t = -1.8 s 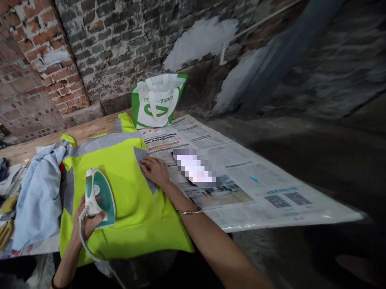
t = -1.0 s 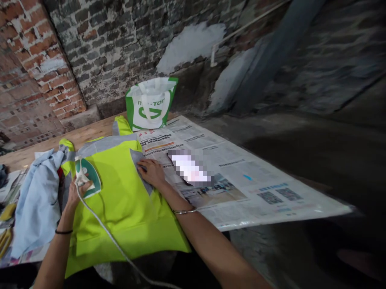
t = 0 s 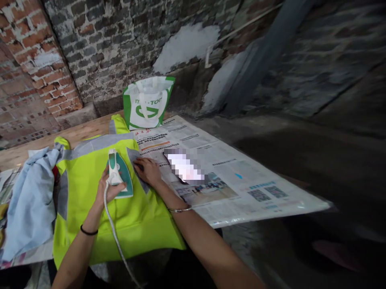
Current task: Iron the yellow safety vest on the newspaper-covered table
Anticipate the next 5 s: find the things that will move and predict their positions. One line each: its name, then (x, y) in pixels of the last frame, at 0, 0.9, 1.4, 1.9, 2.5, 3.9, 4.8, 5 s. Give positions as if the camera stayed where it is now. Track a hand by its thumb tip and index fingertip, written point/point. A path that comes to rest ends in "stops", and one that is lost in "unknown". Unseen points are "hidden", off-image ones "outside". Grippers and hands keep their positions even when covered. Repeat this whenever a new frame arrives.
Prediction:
green and white iron: (119, 174) (107, 187) (100, 194) (97, 174) (77, 196) (96, 211) (124, 195) (123, 186)

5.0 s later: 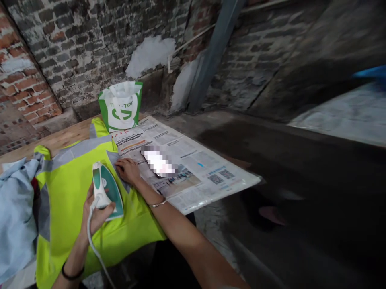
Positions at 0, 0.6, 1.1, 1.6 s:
green and white iron: (106, 191) (105, 197) (105, 203) (82, 172)

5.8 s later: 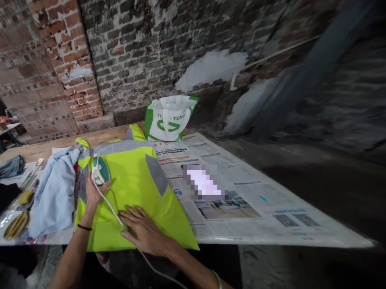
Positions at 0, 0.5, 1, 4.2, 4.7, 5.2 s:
green and white iron: hidden hidden hidden (130, 168) (124, 181) (112, 170)
right hand: (119, 231)/(115, 216) (130, 212)/(128, 197) (138, 206)/(139, 194) (130, 169)/(130, 167) (133, 183)/(133, 178) (112, 164)/(115, 161)

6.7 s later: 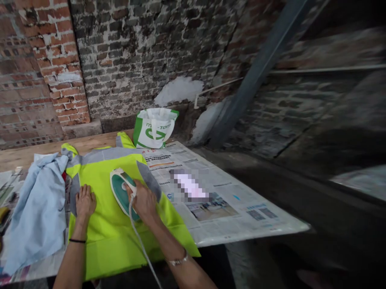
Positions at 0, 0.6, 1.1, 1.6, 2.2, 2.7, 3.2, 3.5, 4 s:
green and white iron: (125, 193) (127, 180) (110, 178) (112, 196) (101, 189) (114, 175) (124, 193) (125, 174) (125, 192)
left hand: (91, 194)/(89, 187) (91, 194)/(90, 187) (91, 194)/(90, 187) (89, 189)/(83, 184) (85, 185)/(80, 182) (88, 187)/(87, 185) stops
right hand: (128, 185)/(131, 185) (129, 175)/(132, 174) (113, 173)/(115, 171) (111, 188)/(112, 184) (101, 182)/(104, 179) (115, 170)/(117, 168) (125, 184)/(128, 184) (126, 168)/(128, 169) (126, 185)/(129, 184)

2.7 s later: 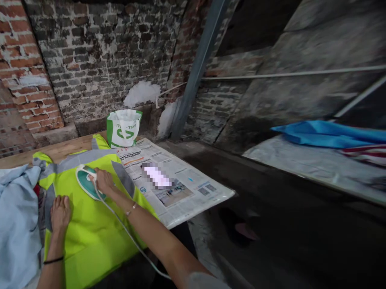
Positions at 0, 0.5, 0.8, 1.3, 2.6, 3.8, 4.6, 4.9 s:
green and white iron: (90, 181) (101, 198) (101, 179) (102, 198) (77, 185) (102, 189) (92, 198) (86, 188)
right hand: (90, 176)/(93, 174) (101, 189)/(105, 188) (101, 173)/(103, 173) (102, 190)/(106, 188) (75, 184)/(80, 179) (101, 182)/(105, 182) (90, 191)/(94, 187) (82, 183)/(86, 182)

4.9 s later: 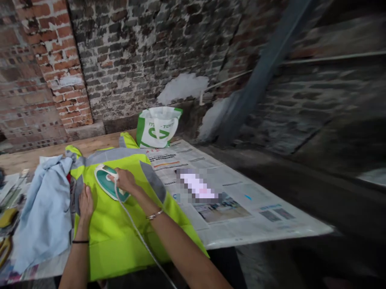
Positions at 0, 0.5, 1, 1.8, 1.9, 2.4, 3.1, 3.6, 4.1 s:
green and white iron: (112, 181) (113, 186) (135, 171) (128, 202) (126, 207) (116, 196) (109, 189) (104, 189) (125, 207)
left hand: (87, 189)/(85, 185) (87, 190)/(83, 186) (94, 189)/(89, 187) (93, 190)/(87, 186) (92, 190)/(87, 186) (94, 216)/(88, 204) (91, 224)/(88, 211) (89, 221)/(86, 210) (93, 226)/(85, 209)
right hand: (109, 177)/(112, 175) (113, 180)/(116, 178) (135, 164)/(140, 165) unknown

